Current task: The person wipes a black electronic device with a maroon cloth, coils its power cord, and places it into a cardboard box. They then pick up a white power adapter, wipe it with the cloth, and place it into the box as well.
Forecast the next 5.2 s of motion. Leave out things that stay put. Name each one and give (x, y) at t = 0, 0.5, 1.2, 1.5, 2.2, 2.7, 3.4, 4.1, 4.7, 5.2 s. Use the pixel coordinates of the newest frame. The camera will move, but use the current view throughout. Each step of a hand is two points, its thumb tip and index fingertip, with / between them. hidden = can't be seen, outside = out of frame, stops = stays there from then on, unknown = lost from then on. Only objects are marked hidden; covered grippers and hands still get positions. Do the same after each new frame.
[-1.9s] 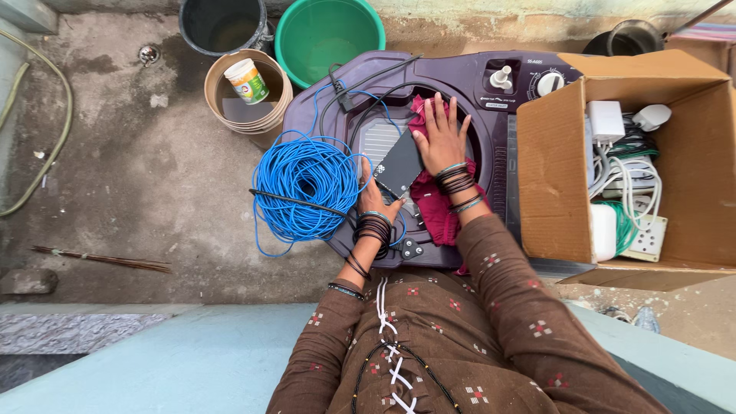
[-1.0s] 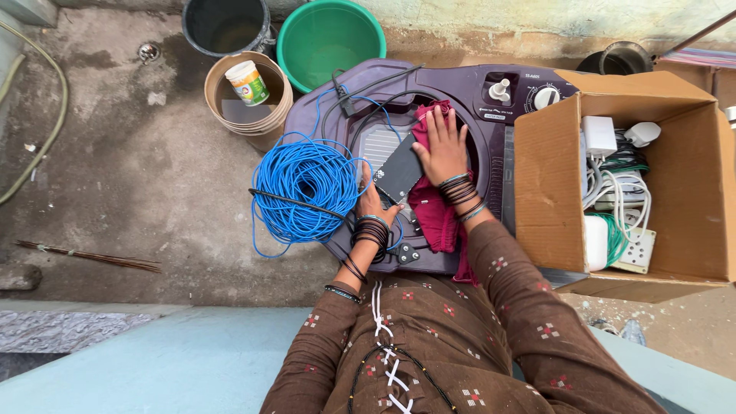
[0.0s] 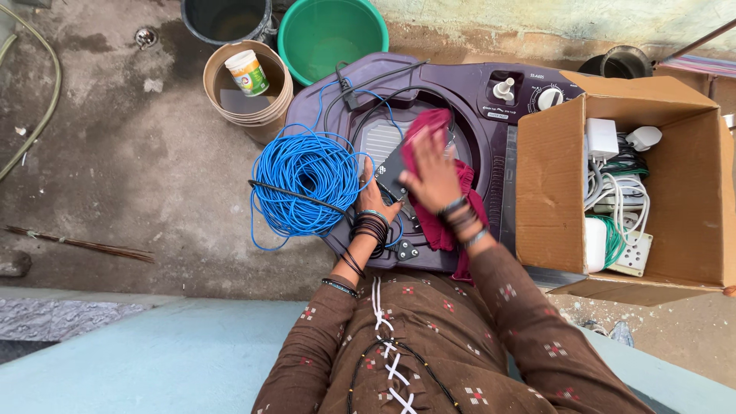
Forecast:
black electronic device with power cord: (407, 161) (407, 164) (414, 152) (407, 161) (418, 155) (411, 158) (428, 158) (428, 171) (424, 176) (424, 179)
maroon cloth: (439, 184) (438, 188) (436, 191) (438, 191) (443, 189) (451, 183) (459, 200) (449, 185) (456, 188) (455, 189)
left hand: (401, 205)/(364, 156) (403, 205)/(363, 156) (398, 208)/(362, 156) (403, 205)/(364, 155) (407, 204)/(368, 155) (409, 202)/(376, 158) (411, 185)/(393, 173) (393, 180)/(389, 183) (396, 184)/(390, 181) (400, 187)/(390, 181)
right hand: (400, 176)/(417, 135) (416, 164)/(423, 127) (385, 211)/(381, 169) (417, 147)/(430, 112) (401, 179)/(404, 141) (421, 157)/(448, 132) (499, 195)/(497, 179) (429, 184)/(419, 162) (472, 163)/(473, 157) (448, 164)/(455, 152)

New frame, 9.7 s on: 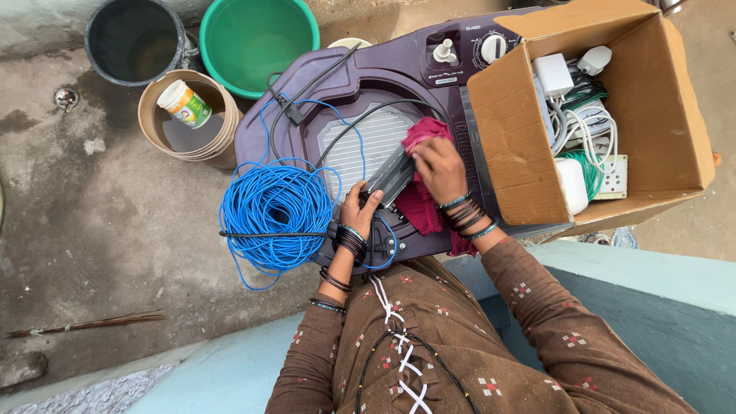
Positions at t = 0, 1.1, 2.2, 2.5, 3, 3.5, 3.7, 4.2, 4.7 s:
right hand: (417, 153)/(416, 148) (410, 159)/(409, 154) (422, 153)/(423, 149) (406, 173)/(404, 165) (403, 189)/(401, 154) (404, 184)/(414, 130) (409, 162)/(428, 113) (393, 182)/(392, 149) (444, 124)/(441, 105)

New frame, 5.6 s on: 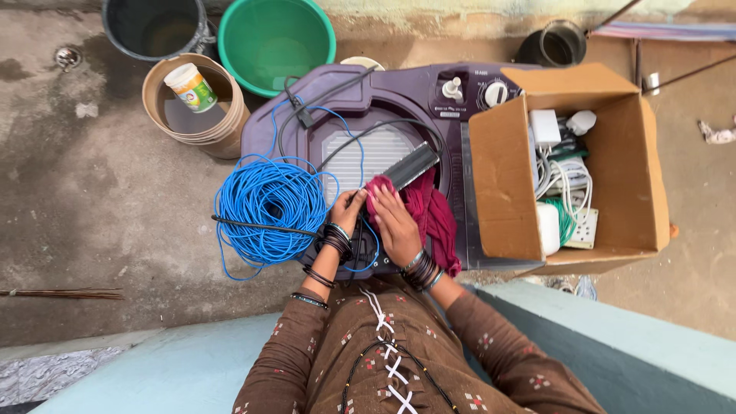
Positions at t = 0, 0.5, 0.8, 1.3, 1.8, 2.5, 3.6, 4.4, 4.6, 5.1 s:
black electronic device with power cord: (399, 174) (395, 166) (394, 162) (393, 162) (395, 162) (373, 122) (286, 174) (246, 177) (240, 168) (252, 179)
maroon cloth: (420, 213) (420, 193) (423, 189) (420, 195) (421, 188) (407, 206) stops
left hand: (363, 190)/(364, 189) (362, 168)/(375, 181) (352, 160)/(376, 179) (346, 169)/(370, 169) (355, 164)/(374, 174) (315, 153)/(342, 154) (252, 251)/(312, 212) (291, 262)/(303, 176) (298, 251)/(305, 171) (291, 254)/(294, 171)
right hand: (383, 215)/(376, 196) (417, 175)/(423, 146) (380, 201)/(390, 159) (360, 222)/(372, 171) (377, 205)/(394, 155) (428, 131)/(463, 98) (452, 71)/(440, 67) (361, 226)/(355, 187) (369, 217)/(346, 202) (349, 235)/(331, 210)

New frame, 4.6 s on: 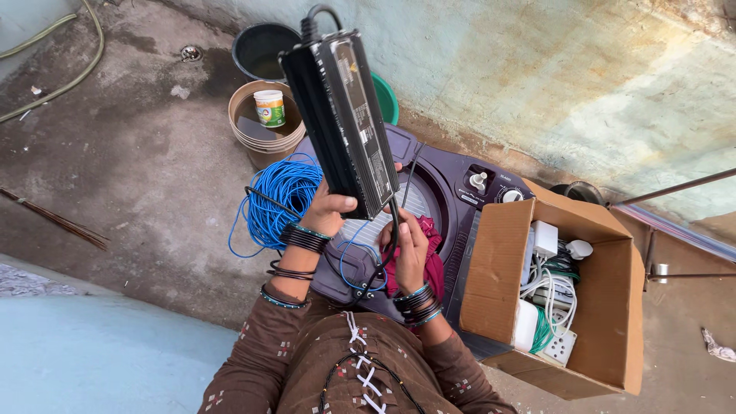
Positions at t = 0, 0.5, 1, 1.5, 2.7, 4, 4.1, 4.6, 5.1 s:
black electronic device with power cord: (344, 129) (354, 134) (307, 120) (334, 112) (337, 97) (402, 190) (400, 190) (392, 194) (381, 149)
left hand: (352, 204)/(380, 156) (355, 194)/(377, 148) (337, 177)/(335, 142) (371, 185)/(311, 111) (368, 151)/(302, 89) (379, 263)/(372, 164) (376, 255)/(377, 170) (388, 224)/(373, 168) (390, 179)/(355, 120)
right hand: (402, 222)/(388, 206) (378, 233)/(373, 207) (378, 241)/(378, 241) (349, 243)/(359, 224) (402, 295)/(381, 274) (418, 201)/(453, 131) (414, 197)/(447, 136) (397, 202)/(442, 147) (389, 249)/(401, 249)

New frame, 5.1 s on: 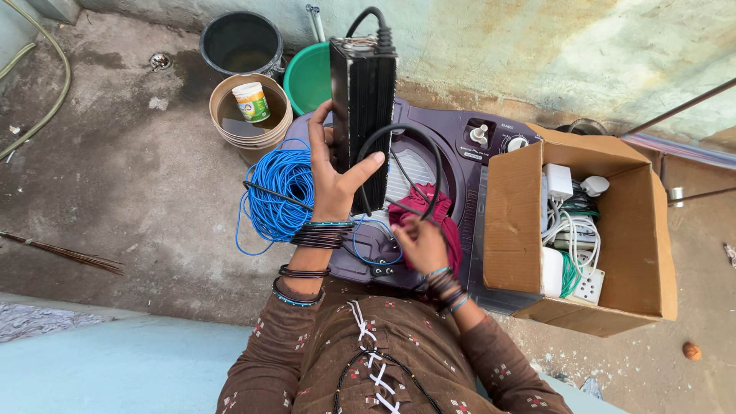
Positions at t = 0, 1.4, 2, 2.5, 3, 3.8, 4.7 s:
black electronic device with power cord: (365, 127) (383, 167) (372, 200) (336, 176) (328, 163) (319, 131) (310, 112)
left hand: (380, 156)/(333, 101) (380, 205)/(363, 139) (364, 235)/(363, 169) (337, 210)/(335, 167) (337, 190)/(341, 149) (349, 154)/(300, 109) (348, 136)/(273, 100)

